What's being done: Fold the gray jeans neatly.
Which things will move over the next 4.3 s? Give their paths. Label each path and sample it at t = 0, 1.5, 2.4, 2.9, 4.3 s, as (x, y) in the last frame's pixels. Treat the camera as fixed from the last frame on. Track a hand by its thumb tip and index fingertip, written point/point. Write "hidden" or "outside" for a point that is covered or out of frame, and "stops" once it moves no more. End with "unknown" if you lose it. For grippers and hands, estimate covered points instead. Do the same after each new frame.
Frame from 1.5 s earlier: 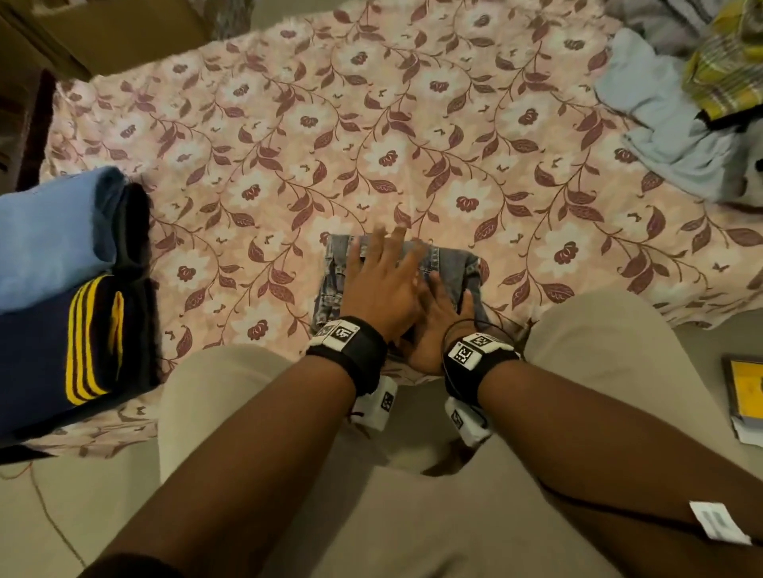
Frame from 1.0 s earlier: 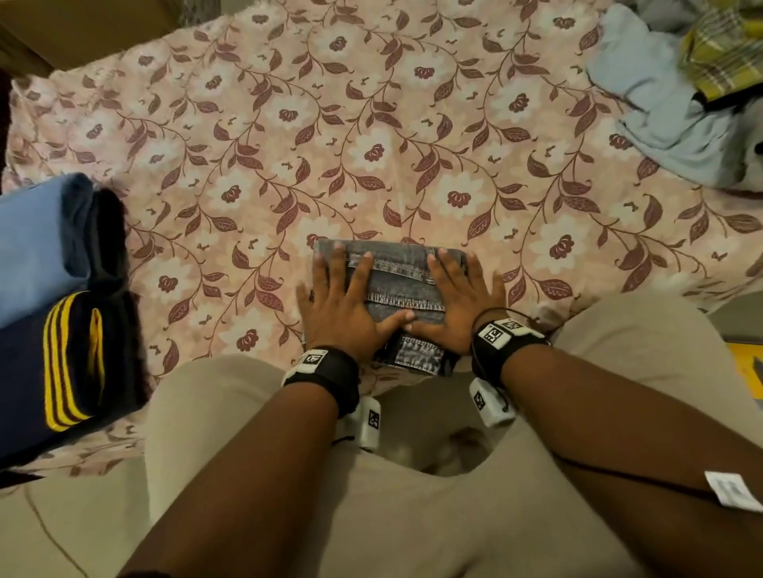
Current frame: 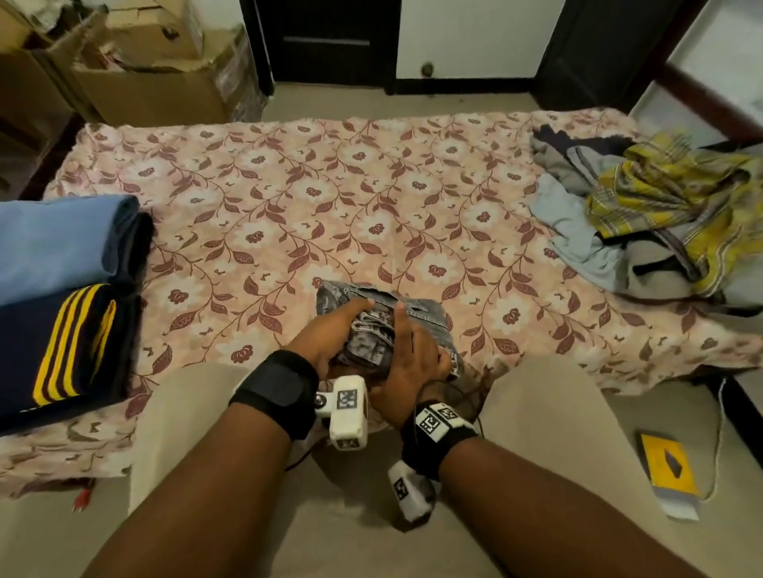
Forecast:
gray jeans: (381, 328) (404, 320) (408, 327) (412, 323) (415, 323)
left hand: (378, 302)/(380, 326) (420, 332)/(374, 298) (361, 368)/(352, 385) (361, 330)/(337, 333) (376, 321)/(356, 331)
right hand: (357, 376)/(404, 303) (417, 336)/(431, 286) (478, 330)/(495, 347) (464, 293)/(482, 308) (452, 307)/(445, 316)

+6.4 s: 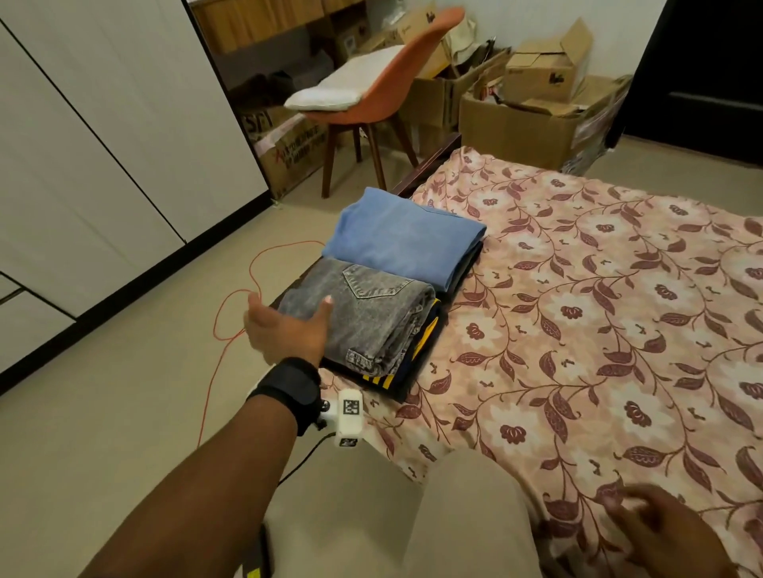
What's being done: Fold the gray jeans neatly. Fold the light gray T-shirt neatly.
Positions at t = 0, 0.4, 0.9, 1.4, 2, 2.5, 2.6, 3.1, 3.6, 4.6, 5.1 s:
gray jeans: hidden (350, 298) (363, 292) (370, 303) hidden hidden hidden hidden hidden hidden hidden

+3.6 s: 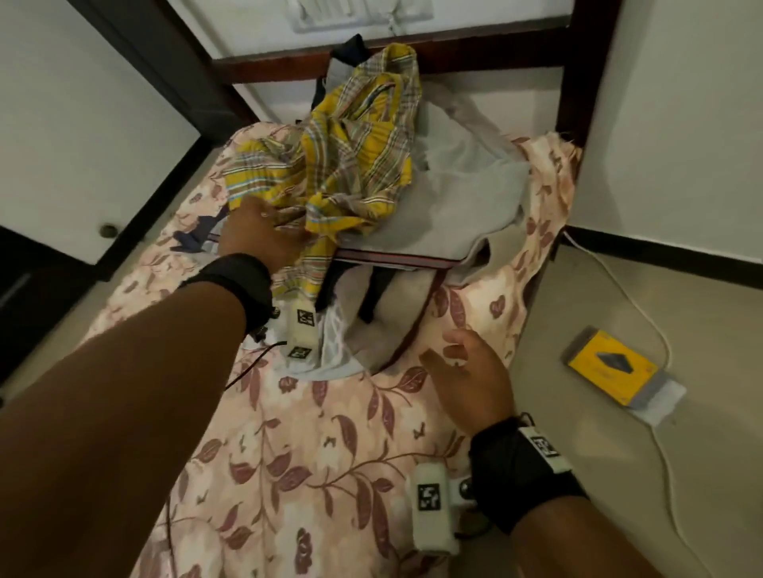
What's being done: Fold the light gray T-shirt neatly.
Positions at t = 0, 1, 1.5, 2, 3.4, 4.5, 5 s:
light gray T-shirt: (328, 346) (108, 577) outside outside outside outside outside
yellow plaid shirt: (334, 161) (352, 180) stops
left hand: (309, 230)/(273, 217) outside outside outside outside outside outside
right hand: (421, 349)/(440, 335) (276, 477)/(329, 390) outside/(229, 543) outside outside outside outside

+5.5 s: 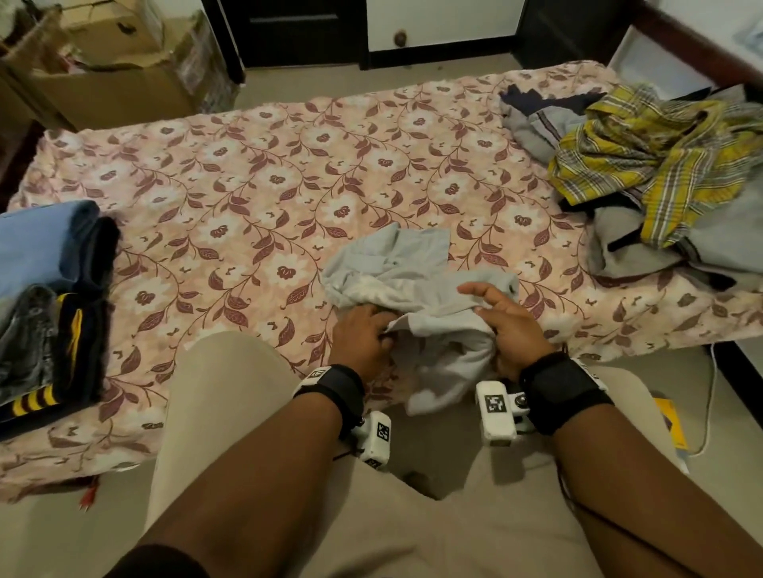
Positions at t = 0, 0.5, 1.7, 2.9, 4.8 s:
light gray T-shirt: (420, 304) (430, 300) (293, 94) (397, 309) (285, 66)
left hand: (394, 337)/(398, 322) (368, 275)/(359, 278) outside (281, 306)/(282, 306) outside
right hand: (470, 309)/(456, 292) (495, 278)/(487, 287) outside (538, 244)/(525, 246) outside

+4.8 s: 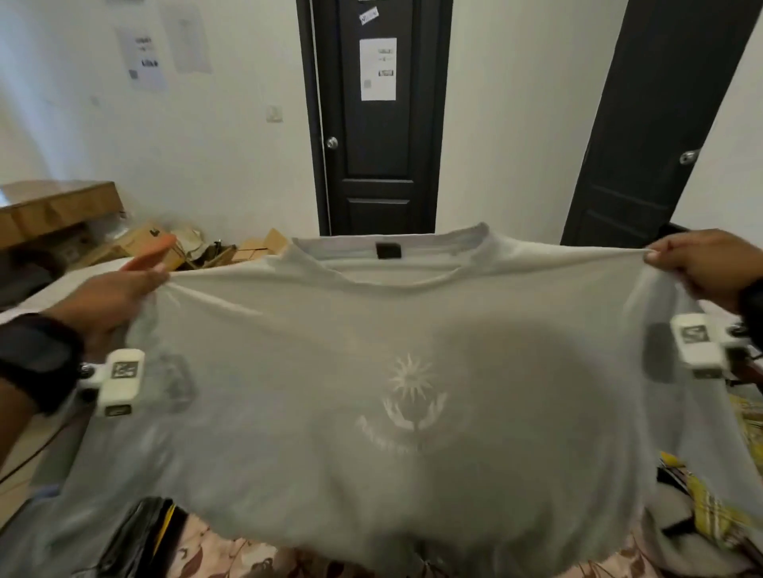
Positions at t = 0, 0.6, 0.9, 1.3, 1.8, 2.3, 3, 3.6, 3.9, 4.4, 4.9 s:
light gray T-shirt: (405, 405) (381, 569) (361, 545) outside outside (452, 494) (464, 524) (467, 490) (421, 486) (400, 434) (325, 379)
left hand: (162, 269)/(165, 264) (384, 566)/(379, 555) outside/(410, 560) (347, 565)/(354, 547) outside (338, 399)/(326, 401) outside/(426, 550) (386, 444)/(355, 436) (341, 388)/(352, 360) (355, 277)/(368, 237) (334, 202)/(354, 164)
right hand: (643, 260)/(636, 262) (398, 540)/(390, 536) (400, 576)/(384, 538) (441, 576)/(446, 569) (554, 499)/(555, 488) (569, 441)/(574, 431) (464, 399)/(464, 380) (549, 402)/(551, 388) (515, 392)/(521, 379) (476, 464)/(457, 404) (397, 416)/(407, 366)

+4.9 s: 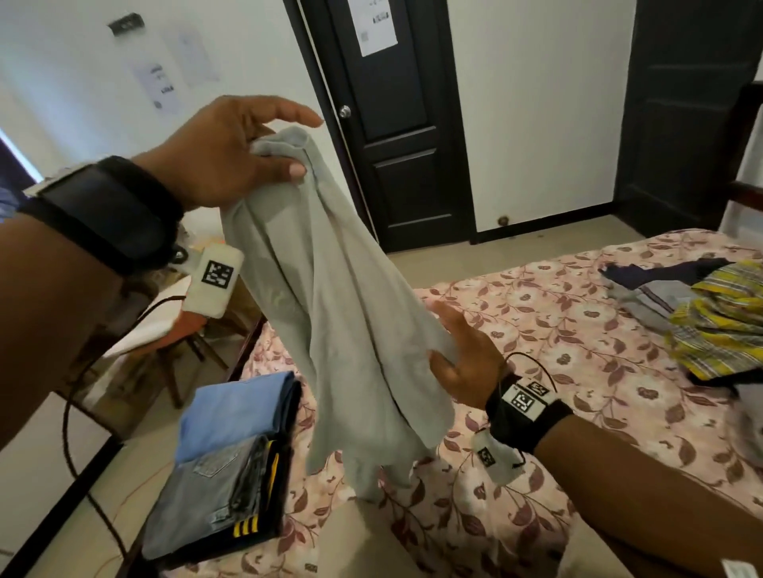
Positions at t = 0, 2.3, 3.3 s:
light gray T-shirt: (346, 328) (419, 436) (416, 427)
left hand: (308, 166)/(319, 124) (316, 456)/(333, 452) (456, 473)/(455, 469)
right hand: (427, 352)/(427, 306) outside (563, 392)/(584, 391)

